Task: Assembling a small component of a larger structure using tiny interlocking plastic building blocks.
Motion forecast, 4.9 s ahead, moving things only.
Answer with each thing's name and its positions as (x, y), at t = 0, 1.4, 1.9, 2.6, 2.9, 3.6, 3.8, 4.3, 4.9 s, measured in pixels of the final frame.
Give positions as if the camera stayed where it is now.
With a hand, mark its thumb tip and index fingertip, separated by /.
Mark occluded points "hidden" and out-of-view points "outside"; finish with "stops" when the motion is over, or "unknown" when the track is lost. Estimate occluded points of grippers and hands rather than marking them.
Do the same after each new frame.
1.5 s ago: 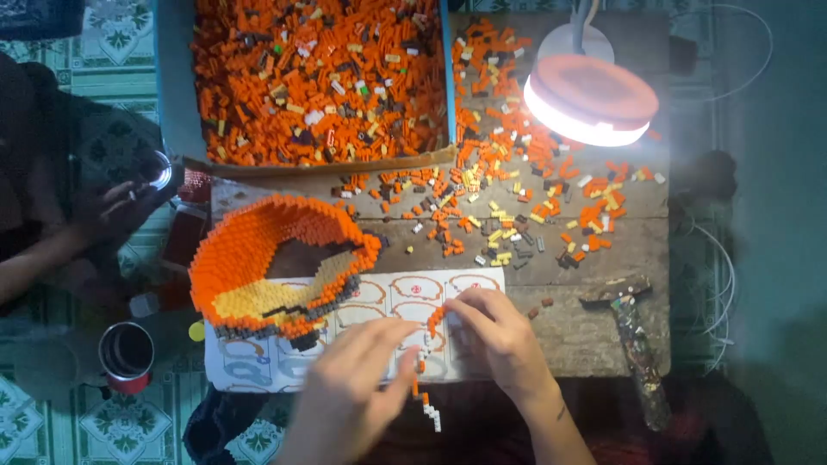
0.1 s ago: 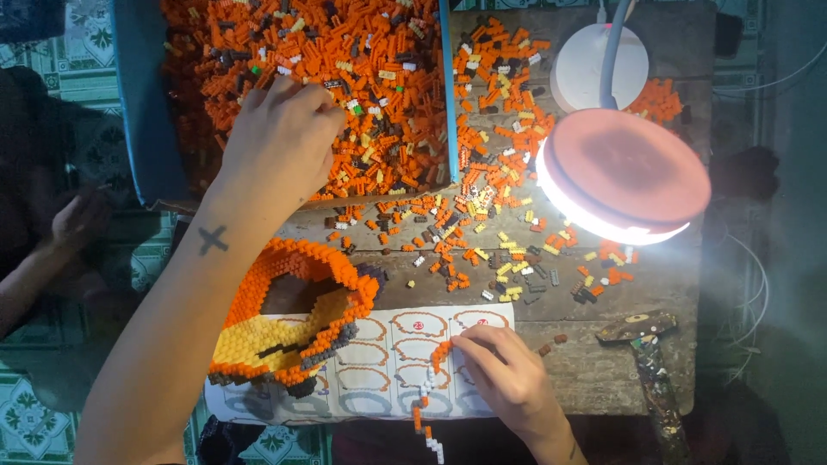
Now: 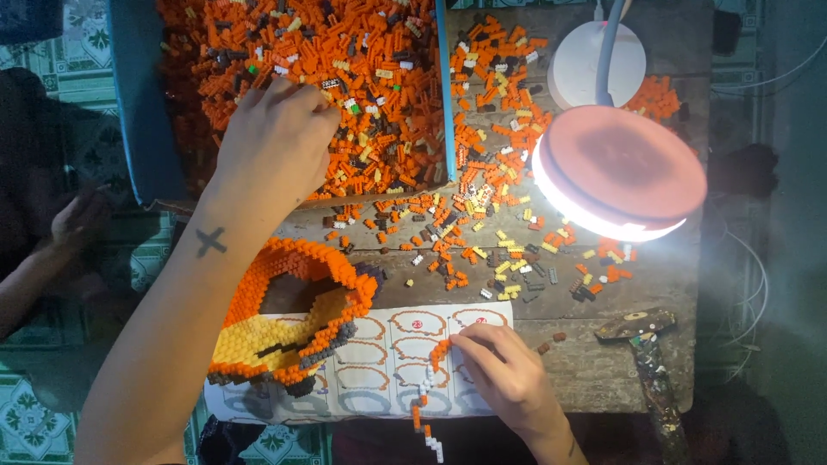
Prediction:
left hand: (314, 133)/(325, 119) (323, 124)/(325, 125) (326, 118)/(335, 124) (332, 145)/(335, 141) (327, 138)/(332, 133) (345, 151)/(334, 152) (345, 147)/(340, 146) (316, 115)/(329, 115) (334, 150)/(341, 153)

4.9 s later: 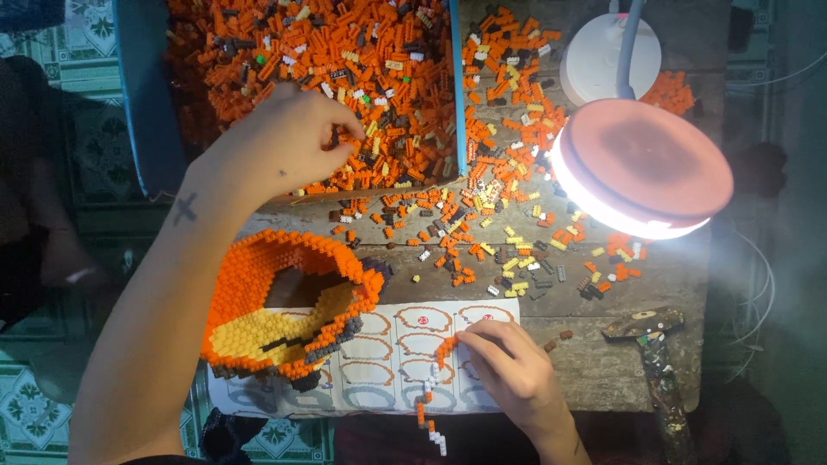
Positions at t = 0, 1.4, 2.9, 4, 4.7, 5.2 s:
handful of small orange bricks: hidden (343, 126) (323, 140) (282, 69) hidden hidden
left hand: (342, 140)/(349, 144) (330, 123)/(349, 117) (313, 145)/(331, 136) (282, 57)/(292, 78) (312, 151)/(310, 141) (276, 119)/(283, 123)

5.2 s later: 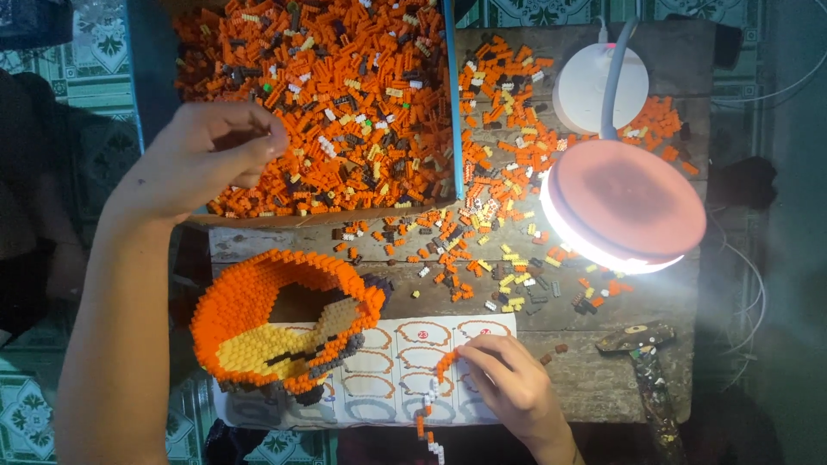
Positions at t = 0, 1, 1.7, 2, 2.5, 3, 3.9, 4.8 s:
handful of small orange bricks: hidden hidden hidden hidden (272, 145) hidden hidden (286, 114)
left hand: (278, 149)/(285, 152) (297, 169)/(275, 176) (297, 153)/(287, 175) (311, 177)/(306, 172) (295, 111)/(293, 144) (319, 151)/(321, 144) (339, 144)/(322, 157) (315, 119)/(321, 127)

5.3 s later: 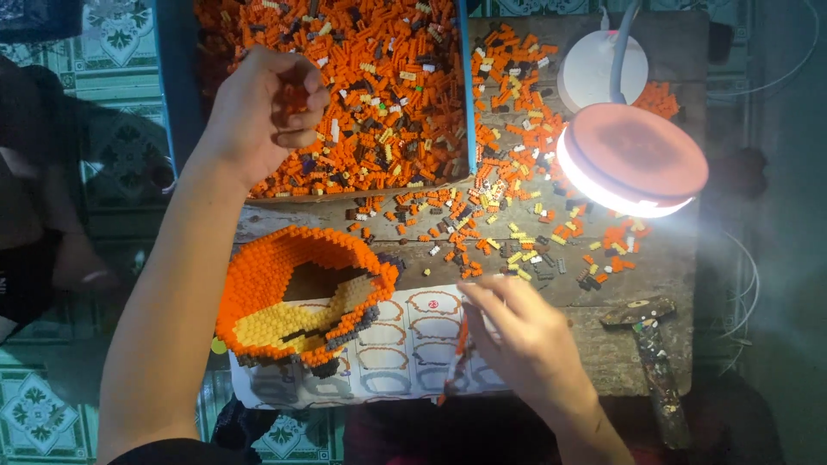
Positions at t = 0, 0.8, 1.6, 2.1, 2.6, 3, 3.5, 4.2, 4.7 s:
handful of small orange bricks: (292, 99) hidden hidden (270, 86) hidden hidden hidden hidden hidden
left hand: (290, 57)/(306, 91) (323, 134)/(308, 116) (338, 114)/(323, 116) (281, 53)/(286, 89) (284, 45)/(276, 88) (278, 34)/(280, 78) (278, 43)/(249, 94) (333, 71)/(306, 124) (337, 102)/(326, 107)
right hand: (470, 309)/(461, 284) (375, 103)/(358, 105) (364, 74)/(353, 67) (386, 105)/(376, 109) (376, 118)/(372, 118) (365, 45)/(354, 33) (377, 110)/(361, 109) (382, 41)/(373, 73) (375, 117)/(371, 110)

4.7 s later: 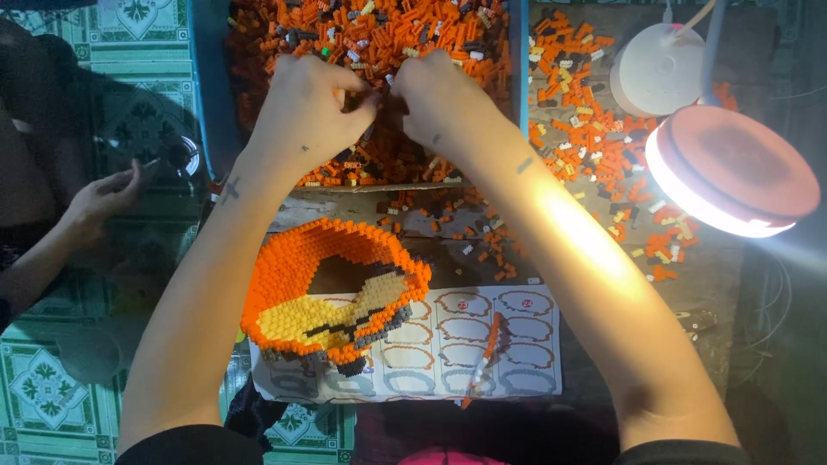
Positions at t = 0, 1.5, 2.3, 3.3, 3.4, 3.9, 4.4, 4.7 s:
handful of small orange bricks: hidden (290, 65) (305, 75) hidden hidden hidden hidden (424, 260)
left hand: (372, 96)/(360, 101) (283, 37)/(284, 75) (318, 23)/(325, 73) (345, 33)/(357, 102) (339, 29)/(355, 98) (361, 52)/(357, 61) (368, 66)/(366, 56) (461, 251)/(462, 241)
right hand: (408, 112)/(403, 106) (441, 115)/(438, 103) (404, 72)/(419, 93) (425, 99)/(415, 97) (426, 99)/(415, 84) (416, 83)/(419, 84) (439, 161)/(443, 151) (555, 288)/(567, 271)

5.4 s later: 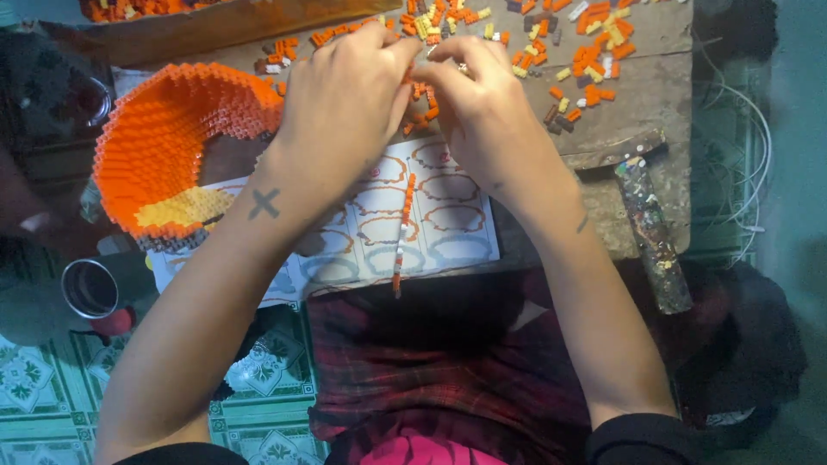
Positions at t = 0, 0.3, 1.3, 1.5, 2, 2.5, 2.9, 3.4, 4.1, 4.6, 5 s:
orange and white block strip: (403, 232) (403, 232) (403, 232) (403, 232) (388, 243) (389, 250) (393, 259) stops
handful of small orange bricks: (369, 72) (397, 80) stops
left hand: (402, 84)/(410, 43) (410, 170)/(400, 158) (379, 170)/(379, 166) (403, 132)/(387, 94) (378, 223)/(379, 187) (387, 218)/(396, 190) (392, 233)/(399, 216) (388, 227)/(405, 199) (386, 227)/(405, 193) (378, 236)/(398, 190) (378, 236)/(398, 188)
right hand: (441, 97)/(413, 72) (461, 130)/(441, 112) (466, 208)/(456, 200) (466, 218)/(460, 197) (465, 214)/(460, 199) (458, 208)/(451, 205) (454, 211)/(448, 207) (455, 208)/(448, 205) (470, 202)/(458, 197) (442, 105)/(431, 98) (443, 109)/(449, 113)

